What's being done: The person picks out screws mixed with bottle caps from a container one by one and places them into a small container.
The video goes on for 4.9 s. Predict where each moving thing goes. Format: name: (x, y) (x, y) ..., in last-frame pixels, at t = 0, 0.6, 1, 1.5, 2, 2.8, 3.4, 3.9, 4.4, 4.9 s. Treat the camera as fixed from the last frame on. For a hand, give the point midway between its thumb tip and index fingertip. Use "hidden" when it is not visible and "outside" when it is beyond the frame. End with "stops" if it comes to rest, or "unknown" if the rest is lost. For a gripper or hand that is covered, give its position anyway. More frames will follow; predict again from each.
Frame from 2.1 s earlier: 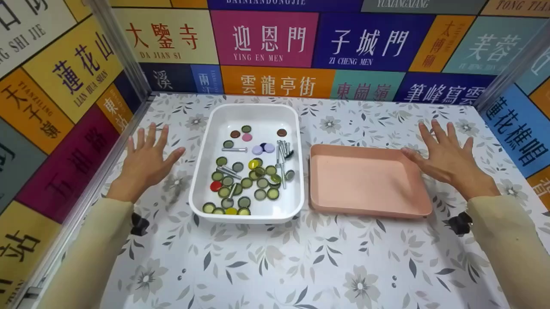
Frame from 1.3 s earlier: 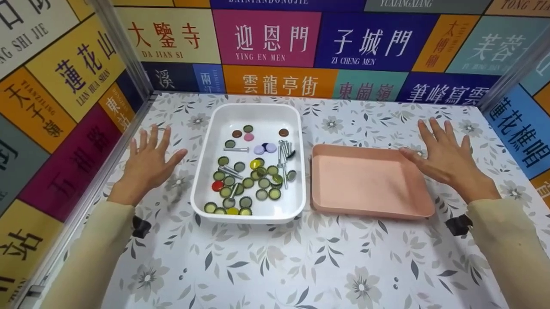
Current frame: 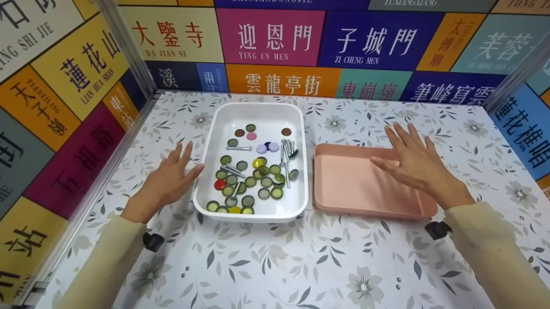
left hand: (203, 150) (205, 155) (206, 158) (208, 160) stops
right hand: (385, 139) (364, 143) (349, 146) (332, 149) (317, 150) (289, 153) (277, 159) (266, 160) (255, 168) (251, 174)

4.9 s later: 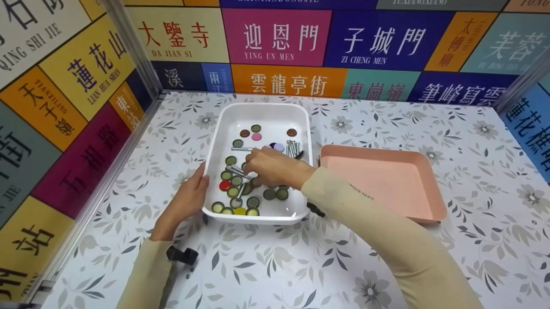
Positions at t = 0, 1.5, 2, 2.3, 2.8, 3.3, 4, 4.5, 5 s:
short silver screw: (242, 191) hidden hidden hidden (238, 185) (244, 173) (256, 160) (272, 152) (286, 147)
right hand: (256, 176) (251, 179) (243, 177) (243, 176) (253, 174) (260, 166) (271, 158) (285, 149) (299, 145)

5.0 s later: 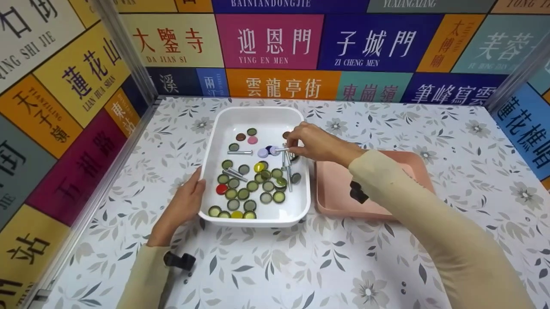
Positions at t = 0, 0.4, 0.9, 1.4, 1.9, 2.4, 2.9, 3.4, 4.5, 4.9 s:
short silver screw: (281, 149) (294, 146) (304, 144) (317, 146) (328, 152) (332, 159) (331, 162) (332, 165) (331, 164) (332, 159)
right hand: (294, 148) (306, 145) (317, 143) (329, 145) (340, 149) (344, 155) (344, 159) (344, 161) (343, 160) (341, 155)

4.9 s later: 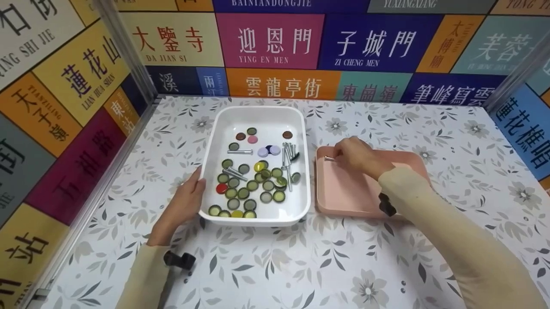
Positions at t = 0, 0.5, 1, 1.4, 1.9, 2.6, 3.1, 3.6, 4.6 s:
right hand: (341, 154) (330, 148) (320, 144) (311, 142) (291, 143) (264, 150) (252, 155) (247, 160) (249, 173)

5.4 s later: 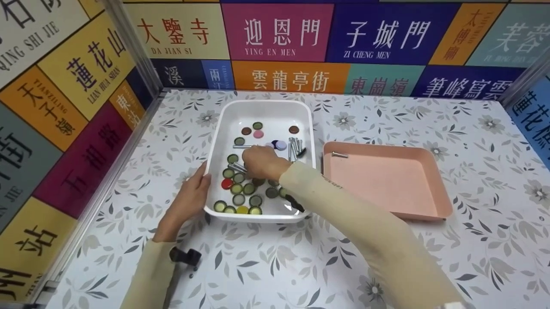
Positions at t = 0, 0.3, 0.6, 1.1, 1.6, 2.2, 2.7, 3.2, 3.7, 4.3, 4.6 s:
long silver screw: (241, 169) (240, 168) (239, 169) (238, 168) (239, 159) (241, 149) (257, 149) (276, 150) (294, 145) (320, 145) (329, 146)
right hand: (256, 170) (256, 169) (257, 169) (256, 169) (259, 161) (266, 147) (277, 144) (296, 145) (315, 142) (340, 143) (349, 144)

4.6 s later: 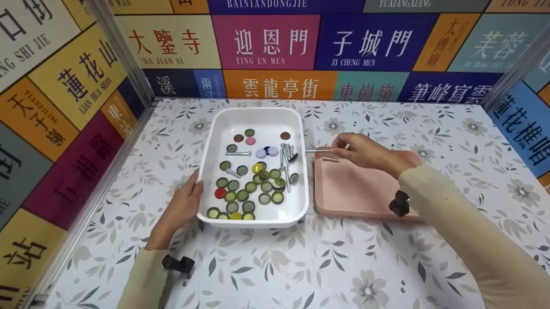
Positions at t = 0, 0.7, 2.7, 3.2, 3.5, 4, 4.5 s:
long silver screw: (319, 150) (328, 158) (330, 164) stops
right hand: (338, 149) (349, 155) (350, 159) (350, 161) (349, 161) (349, 158) (339, 148)

